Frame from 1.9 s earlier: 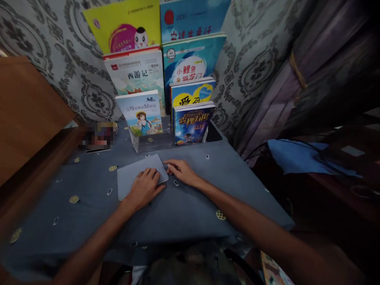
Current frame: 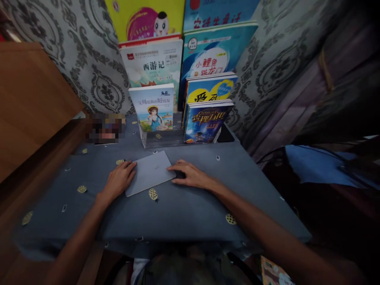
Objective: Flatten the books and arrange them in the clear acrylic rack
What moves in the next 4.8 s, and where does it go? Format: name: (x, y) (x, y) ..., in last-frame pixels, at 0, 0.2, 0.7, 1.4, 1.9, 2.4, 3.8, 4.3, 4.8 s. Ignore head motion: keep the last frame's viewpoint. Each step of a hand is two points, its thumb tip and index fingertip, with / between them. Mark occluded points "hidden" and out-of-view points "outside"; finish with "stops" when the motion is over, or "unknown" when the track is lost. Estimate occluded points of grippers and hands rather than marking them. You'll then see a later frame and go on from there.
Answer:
gray softcover notebook: (150, 172) (150, 173) (152, 172) (153, 172) (153, 172) (154, 172) (155, 165) (155, 154) (153, 159)
left hand: (134, 170)/(136, 164) (134, 174)/(135, 170) (155, 199)/(156, 191) (154, 195)/(158, 190) (155, 196)/(158, 191) (150, 169)/(151, 160) (144, 141)/(147, 140) (154, 156)/(146, 142) (156, 163)/(144, 142)
right hand: (172, 179)/(165, 170) (172, 173)/(166, 170) (173, 163)/(163, 159) (167, 180)/(157, 180) (159, 193)/(155, 185) (160, 195)/(160, 166) (163, 163)/(166, 144) (166, 162)/(170, 140) (162, 166)/(168, 142)

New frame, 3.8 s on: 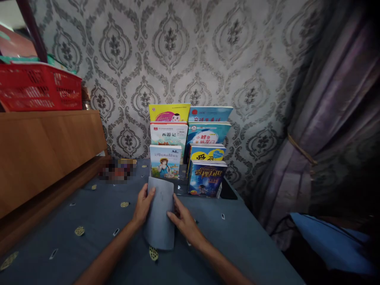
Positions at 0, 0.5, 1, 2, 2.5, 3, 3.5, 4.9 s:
gray softcover notebook: (160, 212) (162, 200) (160, 205) (163, 166) (165, 160) stops
left hand: (155, 186)/(156, 185) (161, 202)/(155, 187) (162, 210)/(153, 187) (158, 170)/(151, 159) (155, 157)/(154, 157) (156, 157)/(152, 159) (155, 159)/(152, 158) (128, 177)/(125, 170)
right hand: (168, 211)/(171, 192) (170, 211)/(176, 188) (167, 215)/(175, 190) (174, 176)/(185, 159) (175, 168)/(183, 150) (172, 169)/(180, 153) (172, 173)/(178, 158) (168, 205)/(169, 187)

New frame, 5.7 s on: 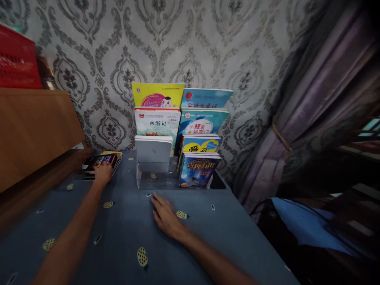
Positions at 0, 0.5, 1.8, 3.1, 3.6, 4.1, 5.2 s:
red and black folk culture book: (100, 164) (97, 172) (132, 239) (152, 260) (153, 260) (151, 249) (138, 241)
left hand: (112, 168)/(109, 165) (108, 181)/(108, 175) (136, 226)/(139, 211) (150, 232)/(155, 218) (152, 231)/(153, 216) (149, 228)/(146, 211) (165, 244)/(159, 231)
right hand: (154, 212)/(149, 199) (154, 212)/(149, 200) (147, 217)/(145, 206) (154, 226)/(152, 212) (152, 222)/(157, 202) (153, 220)/(156, 202) (167, 207)/(163, 215)

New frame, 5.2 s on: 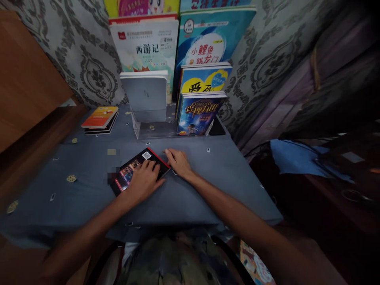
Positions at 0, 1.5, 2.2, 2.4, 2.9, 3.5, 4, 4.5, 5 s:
left hand: (164, 176)/(159, 168) (132, 175)/(131, 163) (114, 220)/(126, 203) (123, 223)/(136, 206) (158, 201)/(165, 184) (153, 180)/(157, 168) (152, 181)/(156, 170) (152, 178)/(154, 171) (150, 174)/(151, 173)
right hand: (165, 150)/(162, 158) (157, 165)/(151, 159) (158, 165)/(151, 159) (158, 165)/(151, 159) (157, 158)/(152, 156) (152, 157)/(143, 153) (172, 163)/(164, 161) (171, 166)/(162, 160) (172, 166)/(164, 158)

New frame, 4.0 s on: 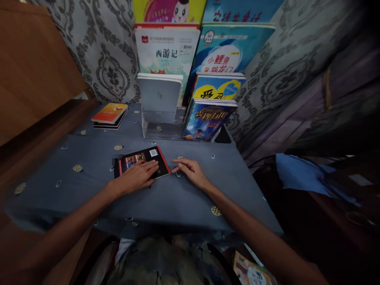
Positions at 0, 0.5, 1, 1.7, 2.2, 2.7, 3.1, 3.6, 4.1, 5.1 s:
red and black folk culture book: (141, 165) (141, 165) (141, 165) (140, 168) (142, 167) (140, 167) (140, 166) (140, 167) (142, 168) (160, 167)
left hand: (155, 179)/(159, 169) (156, 177)/(158, 170) (154, 172)/(155, 172) (127, 163)/(130, 157) (132, 178)/(127, 171) (143, 189)/(146, 180) (140, 184)/(144, 180) (141, 187)/(145, 181) (133, 180)/(133, 164) (138, 135)/(141, 129)
right hand: (176, 164)/(169, 161) (175, 167)/(167, 160) (177, 167)/(169, 158) (168, 181)/(162, 175) (160, 159)/(159, 150) (160, 160)/(155, 153) (159, 170)/(150, 167) (154, 191)/(146, 187) (151, 201)/(146, 178) (175, 160)/(172, 162)

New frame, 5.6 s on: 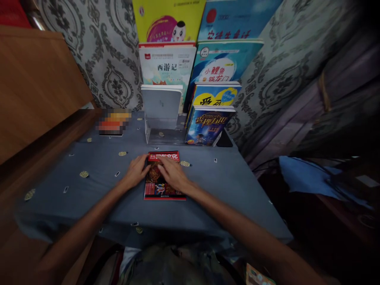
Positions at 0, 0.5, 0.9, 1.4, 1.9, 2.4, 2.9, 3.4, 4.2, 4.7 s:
red and black folk culture book: (164, 174) (164, 174) (164, 174) (163, 175) (157, 176) (157, 175) (157, 175) (156, 176) (145, 175) (151, 174)
left hand: (149, 165)/(150, 157) (149, 167)/(151, 158) (158, 172)/(161, 163) (172, 208)/(185, 203) (160, 197)/(156, 188) (164, 188)/(161, 187) (164, 188)/(161, 187) (149, 199)/(153, 189) (146, 192)/(148, 189) (145, 169)/(146, 166)
right hand: (159, 166)/(155, 158) (164, 161)/(163, 152) (172, 161)/(167, 154) (173, 161)/(168, 154) (183, 165)/(178, 162) (188, 167)/(182, 164) (187, 173)/(180, 168) (184, 187)/(179, 185) (156, 182)/(160, 169) (154, 203)/(151, 186)

